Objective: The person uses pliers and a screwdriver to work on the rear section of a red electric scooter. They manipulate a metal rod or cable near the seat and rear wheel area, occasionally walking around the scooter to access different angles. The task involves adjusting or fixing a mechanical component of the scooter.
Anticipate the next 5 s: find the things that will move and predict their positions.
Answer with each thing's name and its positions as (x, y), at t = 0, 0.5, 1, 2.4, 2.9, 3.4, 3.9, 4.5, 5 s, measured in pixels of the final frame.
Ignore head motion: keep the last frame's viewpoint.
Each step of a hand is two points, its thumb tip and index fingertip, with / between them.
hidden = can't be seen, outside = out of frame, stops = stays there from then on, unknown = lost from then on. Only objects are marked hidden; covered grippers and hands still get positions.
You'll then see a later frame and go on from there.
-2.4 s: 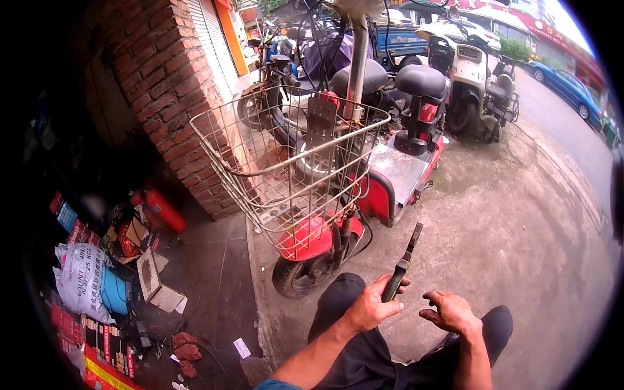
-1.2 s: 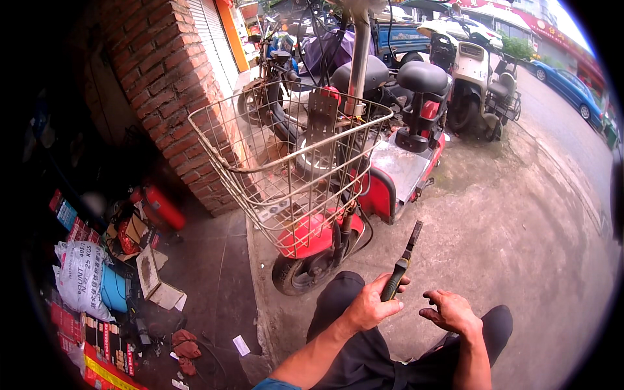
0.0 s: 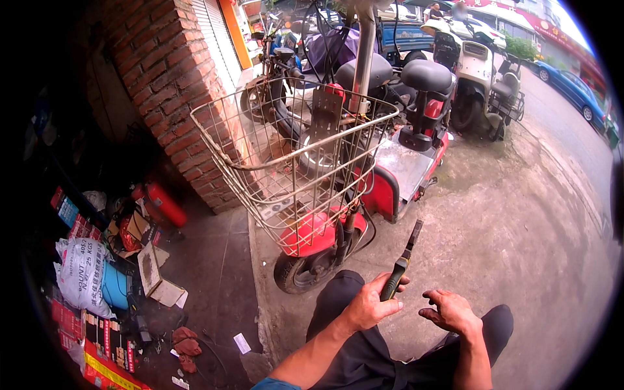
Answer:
pliers with green and yellow handles: (403, 261) (402, 262) (404, 262) (309, 370) (298, 353) (281, 324) (376, 248) (445, 277) (528, 177)
left hand: (400, 303)/(405, 279) (400, 303)/(405, 279) (400, 303)/(407, 279) (322, 372)/(316, 371) (315, 364)/(308, 363) (300, 341)/(290, 329) (375, 269)/(380, 259) (430, 293)/(434, 276) (545, 198)/(532, 199)
right hand: (423, 314)/(428, 297) (423, 314)/(429, 297) (424, 314)/(429, 299) (405, 295)/(408, 282) (404, 299)/(409, 285) (438, 314)/(443, 295) (477, 293)/(477, 276) (523, 318)/(520, 314) unknown

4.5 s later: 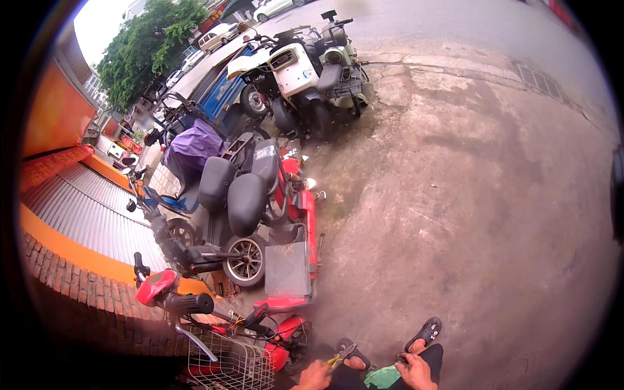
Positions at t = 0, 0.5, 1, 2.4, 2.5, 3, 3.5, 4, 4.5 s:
pliers with green and yellow handles: (337, 359) (336, 317) (307, 240) (267, 122) (269, 121) (274, 113) stops
left hand: (329, 375)/(329, 364) (350, 336)/(346, 329) (328, 266)/(325, 259) (274, 117)/(275, 120) (276, 115)/(276, 118) (281, 98)/(279, 108) (280, 96)/(279, 107) (285, 98)/(281, 104) (287, 100)/(284, 102)
right hand: (398, 364)/(404, 354) (491, 295)/(495, 282) (490, 279)/(491, 280) (268, 108)/(273, 113) (264, 109)/(269, 114) (262, 117)/(268, 120) stops

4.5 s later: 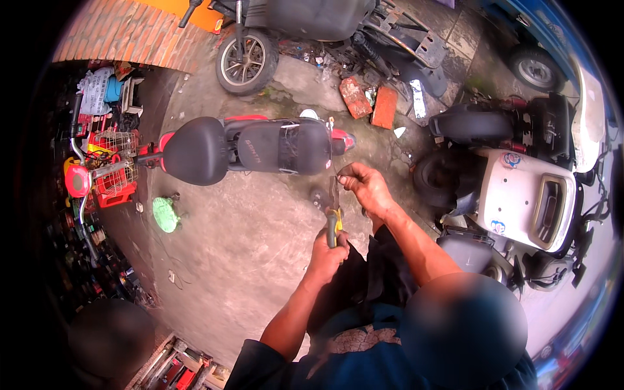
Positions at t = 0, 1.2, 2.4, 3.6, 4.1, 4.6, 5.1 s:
pliers with green and yellow handles: (333, 214) (339, 210) (337, 209) (336, 212) (334, 212) (343, 206) (340, 201)
left hand: (345, 250)/(342, 245) (346, 239)/(344, 229) (353, 249)/(349, 240) (350, 249)/(344, 243) (349, 247)/(352, 236) (362, 242)/(358, 215) (360, 240)/(359, 224)

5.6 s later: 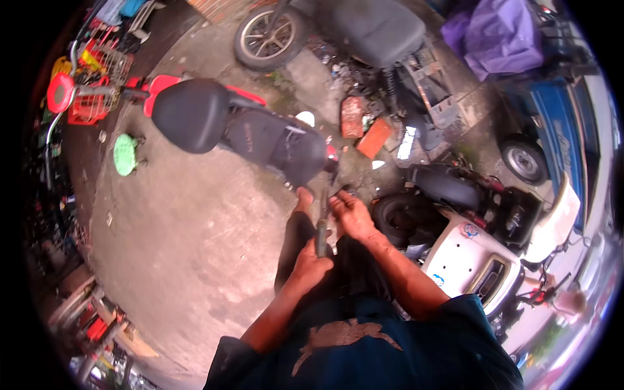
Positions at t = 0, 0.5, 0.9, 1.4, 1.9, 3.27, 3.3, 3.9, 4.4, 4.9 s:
pliers with green and yellow handles: (322, 224) (310, 229) (294, 226) (271, 221) (308, 229) (321, 219) stops
left hand: (327, 263)/(327, 237) (325, 248)/(322, 233) (320, 252)/(317, 235) (287, 247)/(274, 234) (309, 264)/(316, 247) (326, 253)/(330, 246) (326, 254)/(330, 246) (322, 259)/(336, 236) (315, 259)/(326, 251) (323, 257)/(328, 243)
right hand: (329, 201)/(330, 206) (319, 197)/(320, 194) (300, 210)/(298, 206) (264, 210)/(274, 197) (335, 205)/(336, 196) (328, 204)/(331, 199) (325, 208)/(330, 201) (309, 221)/(314, 219) (309, 218)/(317, 218) (308, 216)/(321, 214)

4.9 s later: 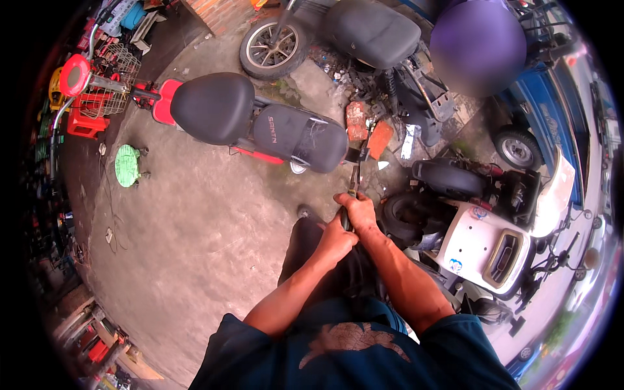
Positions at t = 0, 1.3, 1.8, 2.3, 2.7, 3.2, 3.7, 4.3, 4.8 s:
pliers with green and yellow handles: (350, 197) (351, 207) (353, 204) (354, 202) (353, 203) (354, 203) (354, 203) (361, 203) (323, 168)
left hand: (355, 236)/(358, 223) (355, 247)/(359, 229) (360, 244)/(359, 218) (361, 241)/(359, 217) (355, 237)/(357, 217) (355, 236)/(355, 228) (359, 237)/(360, 223) (358, 237)/(358, 217) (336, 209)/(334, 185)
right hand: (338, 196)/(346, 198) (372, 192)/(372, 186) (364, 182)/(360, 180) (363, 180)/(359, 181) (363, 179)/(359, 187) (361, 179)/(357, 182) (341, 201)/(342, 199) (375, 178)/(372, 177) (356, 182)/(355, 169)

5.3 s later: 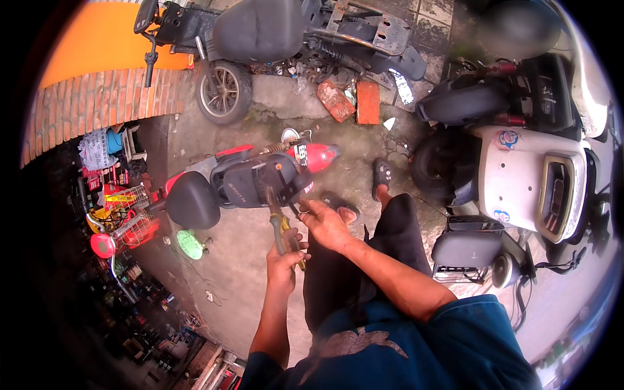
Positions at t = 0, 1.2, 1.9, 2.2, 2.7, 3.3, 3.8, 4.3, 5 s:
pliers with green and yellow handles: (279, 220) (301, 226) (304, 222) (304, 223) (283, 222) (305, 221) (300, 224) (294, 229) (324, 313)
left hand: (299, 254)/(295, 230) (308, 265)/(303, 233) (317, 252)/(310, 240) (311, 250)/(306, 242) (288, 252)/(284, 228) (309, 257)/(308, 230) (306, 259)/(307, 250) (310, 267)/(307, 240) (336, 319)/(328, 311)
right hand: (304, 216)/(301, 201) (293, 196)/(295, 199) (297, 221)/(308, 212) (293, 244)/(313, 235) (292, 200)/(297, 190) (300, 195)/(301, 194) (294, 194)/(294, 195) (378, 189)/(378, 190) (364, 205)/(368, 205)

